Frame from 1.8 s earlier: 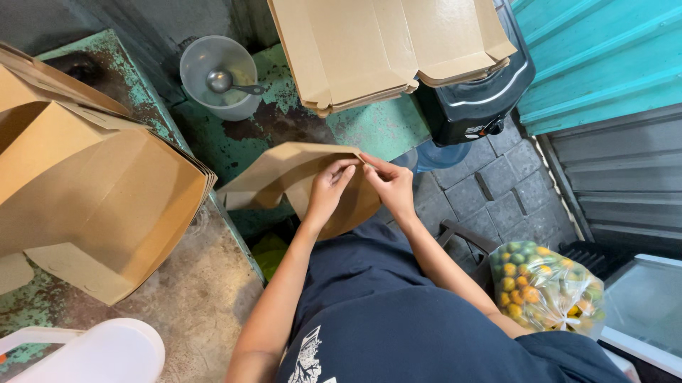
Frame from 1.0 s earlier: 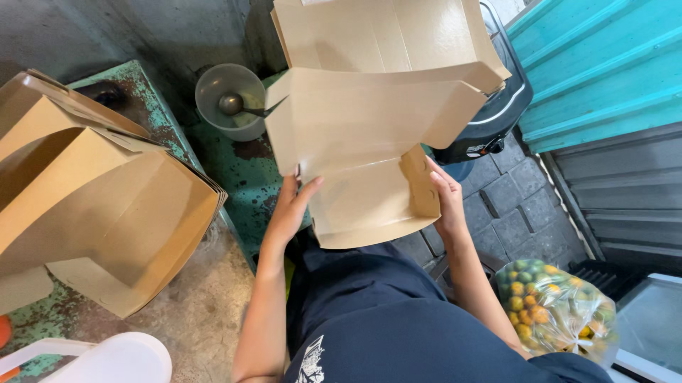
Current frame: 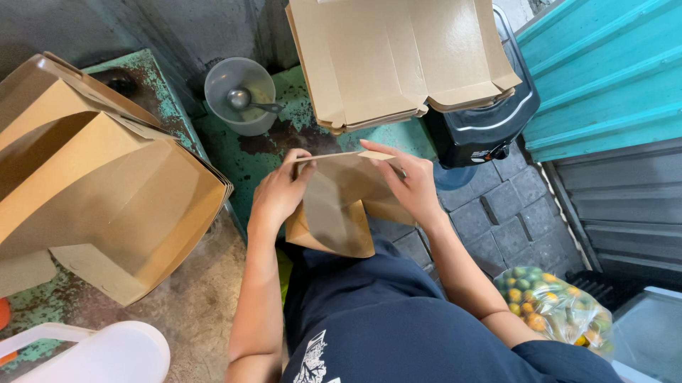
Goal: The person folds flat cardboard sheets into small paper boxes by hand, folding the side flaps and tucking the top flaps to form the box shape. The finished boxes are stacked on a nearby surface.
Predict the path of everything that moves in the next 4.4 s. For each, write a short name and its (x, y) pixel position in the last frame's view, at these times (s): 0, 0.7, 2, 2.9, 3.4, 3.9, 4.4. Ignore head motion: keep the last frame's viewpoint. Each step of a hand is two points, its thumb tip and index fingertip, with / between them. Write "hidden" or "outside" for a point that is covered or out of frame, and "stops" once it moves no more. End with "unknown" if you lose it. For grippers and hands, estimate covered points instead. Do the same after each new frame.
brown cardboard food box: (343, 197) (334, 172) (332, 189) (327, 174) (331, 179) stops
left hand: (311, 166)/(304, 162) (325, 157)/(320, 132) (291, 202)/(301, 193) (314, 202)/(309, 216) (329, 198)/(325, 203) (331, 204)/(328, 201) (338, 203)/(338, 203)
right hand: (379, 162)/(371, 152) (378, 165)/(371, 142) (298, 168)/(304, 162) (324, 208)/(322, 203) (346, 210)/(341, 206) (354, 204)/(346, 196) (346, 207)/(347, 196)

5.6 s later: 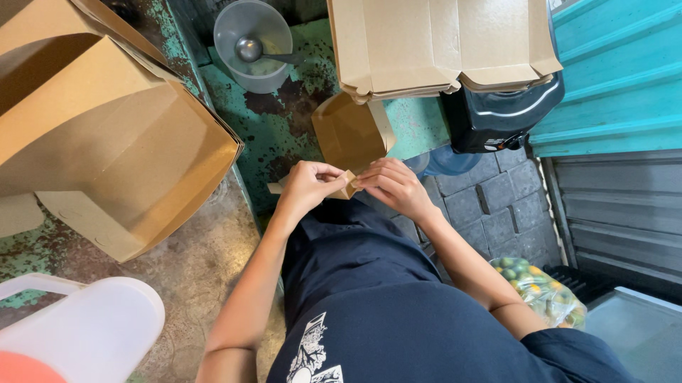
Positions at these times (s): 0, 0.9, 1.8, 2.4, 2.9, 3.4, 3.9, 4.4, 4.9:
left hand: (345, 179)/(342, 174) (353, 179)/(346, 182) (353, 180)/(351, 183) (355, 181)/(353, 182) (356, 180)/(354, 181) (354, 178)/(353, 178) (352, 175)/(355, 173) stops
right hand: (363, 188)/(360, 182) (363, 193)/(362, 186) (364, 198)/(367, 192) (366, 198)/(369, 193) (365, 197)/(368, 193) (364, 193)/(366, 188) stops

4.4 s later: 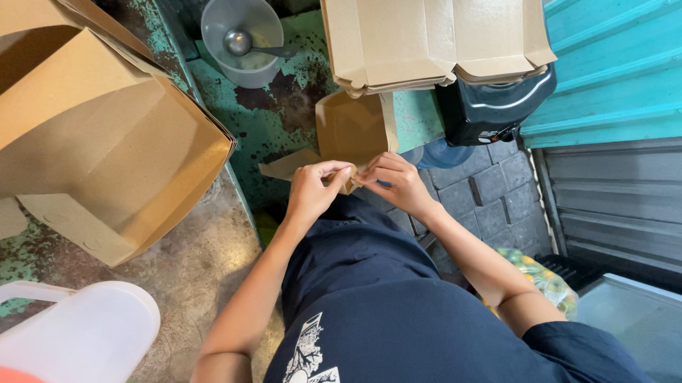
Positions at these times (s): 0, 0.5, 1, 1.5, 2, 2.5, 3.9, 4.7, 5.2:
brown cardboard food box: (342, 152) (344, 152) (344, 152) (345, 153) (346, 152) (346, 152) (342, 147) (361, 149) (360, 163)
left hand: (349, 169)/(349, 165) (351, 170)/(350, 166) (352, 172)/(352, 167) (351, 170)/(352, 166) (349, 172)/(349, 166) (349, 167)/(350, 164) (350, 179)/(350, 163) (326, 195)/(338, 187) (326, 202)/(332, 199)
right hand: (362, 184)/(365, 179) (363, 185)/(365, 179) (365, 184)/(366, 179) (363, 184)/(364, 180) (362, 184)/(358, 178) (360, 180)/(358, 174) (357, 180)/(359, 175) (347, 194)/(345, 196) (336, 204)/(332, 206)

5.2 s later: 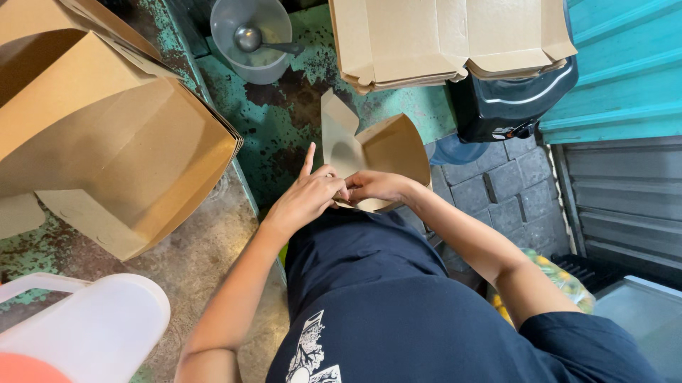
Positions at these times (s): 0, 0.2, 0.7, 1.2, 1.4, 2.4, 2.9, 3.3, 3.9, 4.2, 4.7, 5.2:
brown cardboard food box: (370, 160) (371, 162) (370, 161) (371, 161) (371, 160) (363, 147) (357, 156) (356, 171) (362, 179) (363, 172) (360, 173) (371, 153)
left hand: (334, 198)/(340, 196) (333, 203)/(338, 200) (335, 204)/(339, 202) (336, 204)/(339, 200) (337, 201)/(340, 200) (335, 163)/(337, 159) (329, 147)/(332, 143) (333, 145)/(338, 154) (339, 154)/(347, 160) (348, 157)/(337, 163) (349, 153)/(347, 157) (284, 115)/(290, 98)
right hand: (345, 201)/(341, 203) (343, 203)/(339, 206) (341, 200)/(340, 206) (342, 200)/(337, 203) (343, 200)/(336, 201) (349, 162)/(343, 162) (344, 163)/(345, 157) (356, 168)/(354, 157) (358, 174)/(354, 169) (358, 173)/(356, 170) (359, 173)/(361, 174) (449, 132)/(440, 138)

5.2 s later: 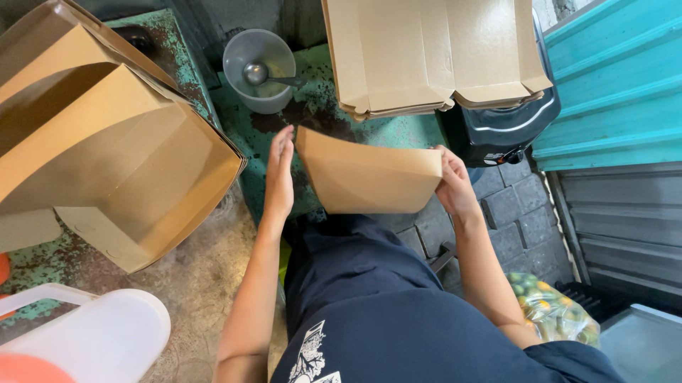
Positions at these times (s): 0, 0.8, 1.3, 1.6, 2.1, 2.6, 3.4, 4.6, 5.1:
brown cardboard food box: (369, 177) (343, 178) (337, 184) (332, 177) (328, 178) (326, 181) (326, 180) (318, 198) (320, 199)
left hand: (287, 141)/(292, 126) (343, 169)/(340, 163) (350, 175)/(344, 170) (354, 183)/(347, 167) (361, 191)/(347, 175) (354, 193)/(348, 184) (343, 176)/(338, 163) (353, 200)/(354, 193) (357, 187)/(361, 182)
right hand: (442, 157)/(434, 162) (403, 148)/(391, 143) (375, 160)/(370, 164) (377, 164)/(369, 157) (378, 186)/(370, 179) (372, 192)/(360, 191) (375, 177)/(360, 173) (363, 191)/(360, 180) (370, 192)/(366, 180)

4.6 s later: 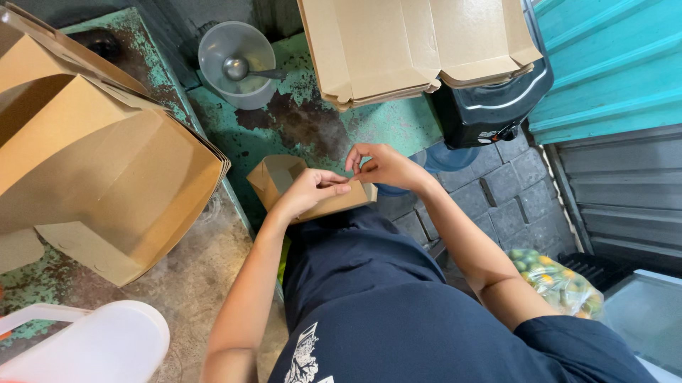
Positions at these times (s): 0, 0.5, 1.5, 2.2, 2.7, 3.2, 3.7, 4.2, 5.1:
brown cardboard food box: (311, 191) (313, 193) (324, 197) (324, 197) (323, 197) (322, 196) (319, 209) (321, 210) (313, 182)
left hand: (347, 191)/(348, 184) (350, 178)/(354, 172) (361, 180)/(360, 182) (363, 181)/(360, 183) (363, 182)/(361, 182) (359, 180)/(357, 182) (351, 173)/(349, 182) (356, 177)/(355, 187) (358, 181)/(354, 175)
right hand: (356, 181)/(352, 171) (363, 182)/(358, 170) (384, 184)/(377, 180) (381, 176)/(379, 175) (378, 174)/(375, 170) (381, 173)/(365, 168) (367, 168)/(359, 162) (369, 176)/(365, 171) (369, 176)/(369, 172)

